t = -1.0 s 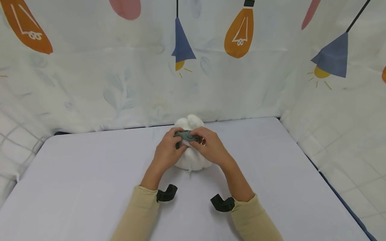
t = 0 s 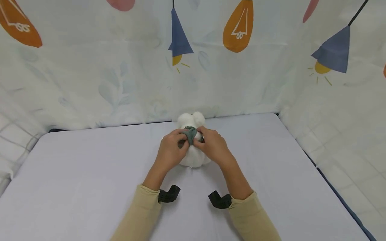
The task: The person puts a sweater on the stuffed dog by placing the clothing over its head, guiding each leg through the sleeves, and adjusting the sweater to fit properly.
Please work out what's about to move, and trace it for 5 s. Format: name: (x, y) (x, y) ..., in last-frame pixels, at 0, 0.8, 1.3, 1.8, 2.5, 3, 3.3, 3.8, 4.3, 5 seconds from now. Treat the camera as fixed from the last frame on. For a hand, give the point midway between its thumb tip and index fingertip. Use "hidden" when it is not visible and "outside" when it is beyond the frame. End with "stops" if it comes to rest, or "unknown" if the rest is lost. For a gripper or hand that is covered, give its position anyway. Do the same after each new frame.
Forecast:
white stuffed dog: (192, 142) (193, 142) (192, 141) (193, 141) (195, 140) (194, 140) (194, 139) (191, 136) (193, 127) (201, 125)
small green sweater: (190, 135) (185, 136) (186, 137) (186, 135) (190, 134) (190, 135) (192, 134) (189, 133) (190, 126) (196, 127)
left hand: (182, 143) (183, 139) (175, 143) (176, 138) (185, 148) (184, 132) (182, 134) (170, 132) (164, 126) (173, 126)
right hand: (188, 138) (187, 134) (187, 133) (189, 130) (190, 130) (194, 126) (189, 131) (190, 132) (193, 126) (197, 121)

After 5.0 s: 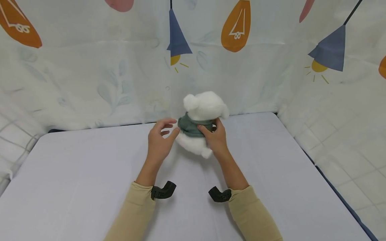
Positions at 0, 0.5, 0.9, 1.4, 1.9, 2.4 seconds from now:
white stuffed dog: (200, 125) (192, 131) stops
small green sweater: (195, 127) (192, 136) (192, 136) (192, 135) (192, 134) (192, 140)
left hand: (172, 125) (180, 135) (179, 135) (184, 146) (183, 142) (184, 152)
right hand: (196, 121) (188, 128) (192, 128) (194, 143) (193, 142) (197, 152)

